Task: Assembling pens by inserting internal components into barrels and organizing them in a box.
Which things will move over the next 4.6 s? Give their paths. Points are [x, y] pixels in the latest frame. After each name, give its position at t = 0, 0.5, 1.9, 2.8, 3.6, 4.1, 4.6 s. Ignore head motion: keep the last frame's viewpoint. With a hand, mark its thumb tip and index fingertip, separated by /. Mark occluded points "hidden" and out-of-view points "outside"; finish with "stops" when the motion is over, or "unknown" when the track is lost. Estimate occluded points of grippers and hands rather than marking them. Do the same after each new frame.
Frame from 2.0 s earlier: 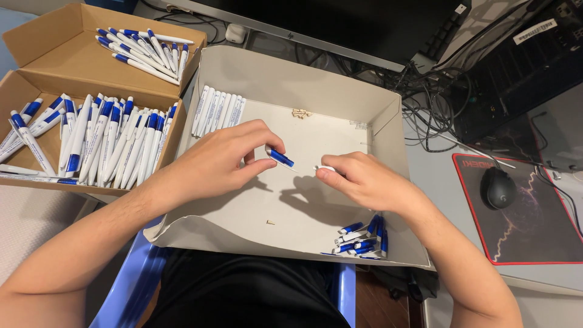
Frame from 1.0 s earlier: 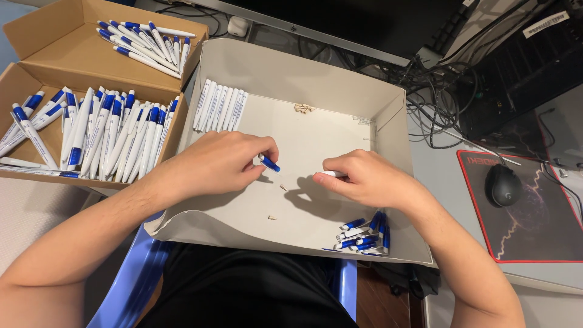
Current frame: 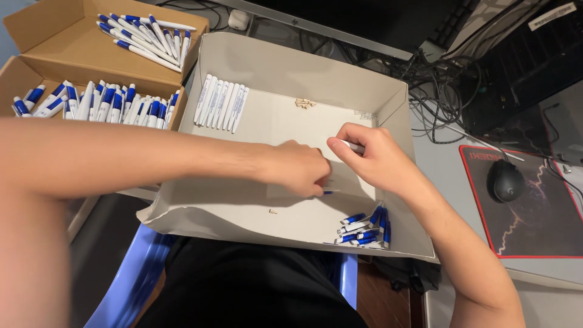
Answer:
blue pen cap with white clip: [325, 192] [358, 219] [357, 214] stops
white pen barrel: [353, 146] [353, 146] [348, 152] [334, 156] [331, 164] stops
thin white ink refill: hidden hidden hidden hidden [309, 163] [311, 139] [302, 119]
left hand: [319, 191]/[314, 189] [352, 216]/[350, 211] [302, 106]/[299, 110] [304, 167]/[306, 156] [300, 160]/[300, 162] [291, 124]/[295, 125] [292, 88]/[287, 91]
right hand: [334, 142]/[338, 155] [332, 140]/[338, 154] [330, 150]/[338, 164] [325, 158]/[317, 160] [322, 166]/[316, 170] [328, 163]/[320, 165] [324, 166]/[325, 169]

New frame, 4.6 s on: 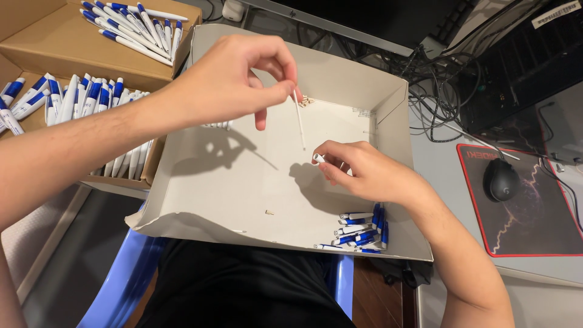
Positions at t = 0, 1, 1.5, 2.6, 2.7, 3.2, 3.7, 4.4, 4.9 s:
white pen barrel: [330, 162] [329, 165] [329, 166] [329, 168] [330, 169] [330, 168] [330, 169] [330, 170] [329, 177]
thin white ink refill: [300, 119] [234, 140] [215, 159] [238, 156] [232, 163] [175, 199] [219, 205] hidden hidden
left hand: [289, 87]/[283, 89] [260, 112]/[262, 119] [246, 153]/[251, 153] [238, 130]/[232, 132] [227, 131]/[217, 136] [192, 159]/[187, 166] [195, 167]/[193, 173] [216, 203]/[210, 210] [294, 184]/[299, 176]
right hand: [321, 166]/[322, 169] [321, 169]/[317, 167] [324, 167]/[316, 167] [324, 170]/[317, 171] [323, 170]/[316, 171] [322, 170]/[316, 172] [323, 171]/[317, 172] [323, 172]/[315, 173] [316, 180]/[306, 179]

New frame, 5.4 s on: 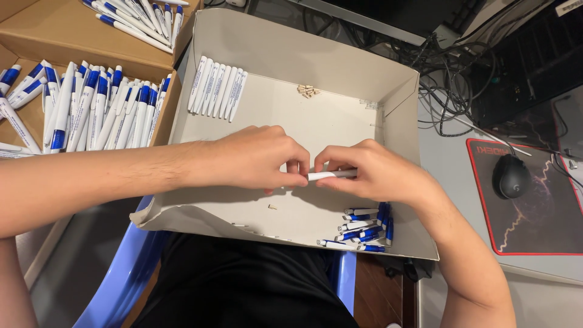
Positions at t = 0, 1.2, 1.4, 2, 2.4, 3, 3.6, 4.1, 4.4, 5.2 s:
white pen barrel: [334, 174] [328, 166] [328, 163] [327, 158] [323, 154] [323, 147] [335, 157] [282, 125] [230, 104] [237, 96]
left hand: [299, 180]/[298, 184] [291, 171]/[291, 180] [294, 171]/[289, 178] [289, 169]/[280, 178] [279, 149]/[275, 148] [305, 126]/[296, 134] [312, 145]/[304, 149] [261, 107]/[248, 105] [204, 57]/[207, 70] [206, 62]/[199, 72]
right hand: [323, 180]/[318, 173] [328, 171]/[316, 156] [325, 169]/[317, 164] [326, 161]/[319, 151] [330, 157]/[319, 153] [331, 152]/[323, 143] [330, 149]/[324, 149] [339, 138]/[335, 155] [337, 142]/[331, 152] [385, 91]/[392, 102]

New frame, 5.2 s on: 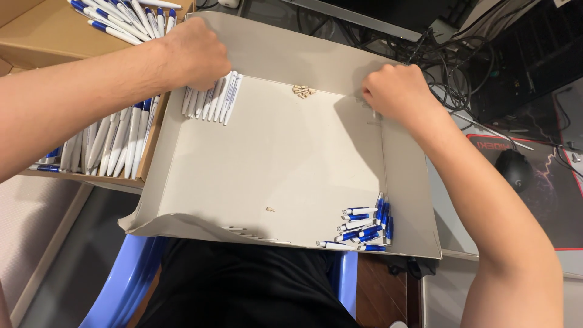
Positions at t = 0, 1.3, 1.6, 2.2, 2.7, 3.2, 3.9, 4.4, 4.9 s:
white pen with blue cap: hidden hidden hidden [131, 134] [129, 120] [133, 18] [306, 161] stops
left hand: [200, 64]/[194, 74] [216, 80]/[232, 94] [216, 43]/[218, 44] [146, 101]/[140, 87] [137, 83]/[129, 83] [68, 68]/[67, 40] [272, 168]/[269, 157] [271, 171]/[275, 162] [270, 170]/[273, 165]
right hand: [382, 88]/[389, 99] [365, 120]/[371, 128] [363, 117]/[373, 118] [336, 145]/[338, 139] [334, 150]/[334, 152] [331, 143]/[330, 145] [322, 164]/[304, 156] [325, 162]/[318, 168] [323, 169]/[319, 171]

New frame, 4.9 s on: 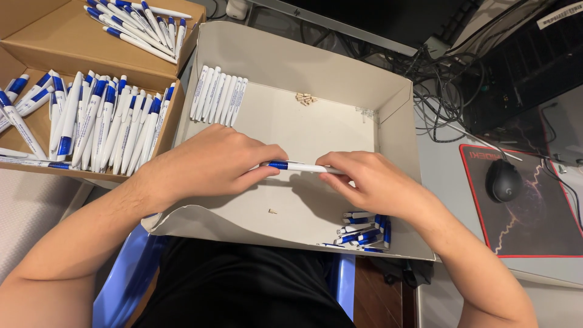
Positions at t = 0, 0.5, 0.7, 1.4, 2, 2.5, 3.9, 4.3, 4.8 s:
left hand: [274, 173]/[277, 168] [272, 183]/[276, 172] [274, 182]/[272, 178] [275, 190]/[270, 182] [276, 178]/[260, 182] [275, 180]/[260, 184] [262, 176]/[276, 174] stops
right hand: [324, 172]/[321, 174] [325, 171]/[332, 185] [327, 174]/[334, 187] [324, 176]/[326, 186] [324, 175]/[325, 183] stops

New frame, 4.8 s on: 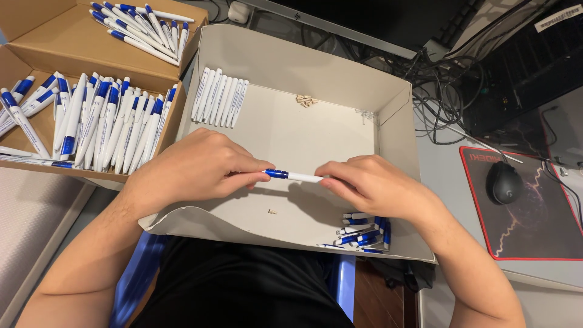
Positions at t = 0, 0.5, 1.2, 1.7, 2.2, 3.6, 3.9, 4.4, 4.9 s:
white pen with blue cap: [306, 178] [307, 178] [306, 179] [307, 180] [308, 181] [308, 175] [308, 176] [308, 169] [309, 161]
left hand: [264, 177]/[277, 175] [263, 177]/[276, 175] [264, 178]/[276, 175] [264, 179]/[276, 175] [264, 179]/[277, 177] [261, 166]/[245, 187] [268, 178]/[271, 170] [262, 162]/[255, 180] [262, 153]/[257, 172]
right hand: [324, 180]/[323, 183] [324, 183]/[321, 180] [324, 180]/[326, 186] [324, 182]/[323, 185] [324, 187]/[326, 186] [328, 182]/[328, 178] [328, 182]/[328, 177] [328, 178]/[327, 175] [333, 171]/[319, 165]

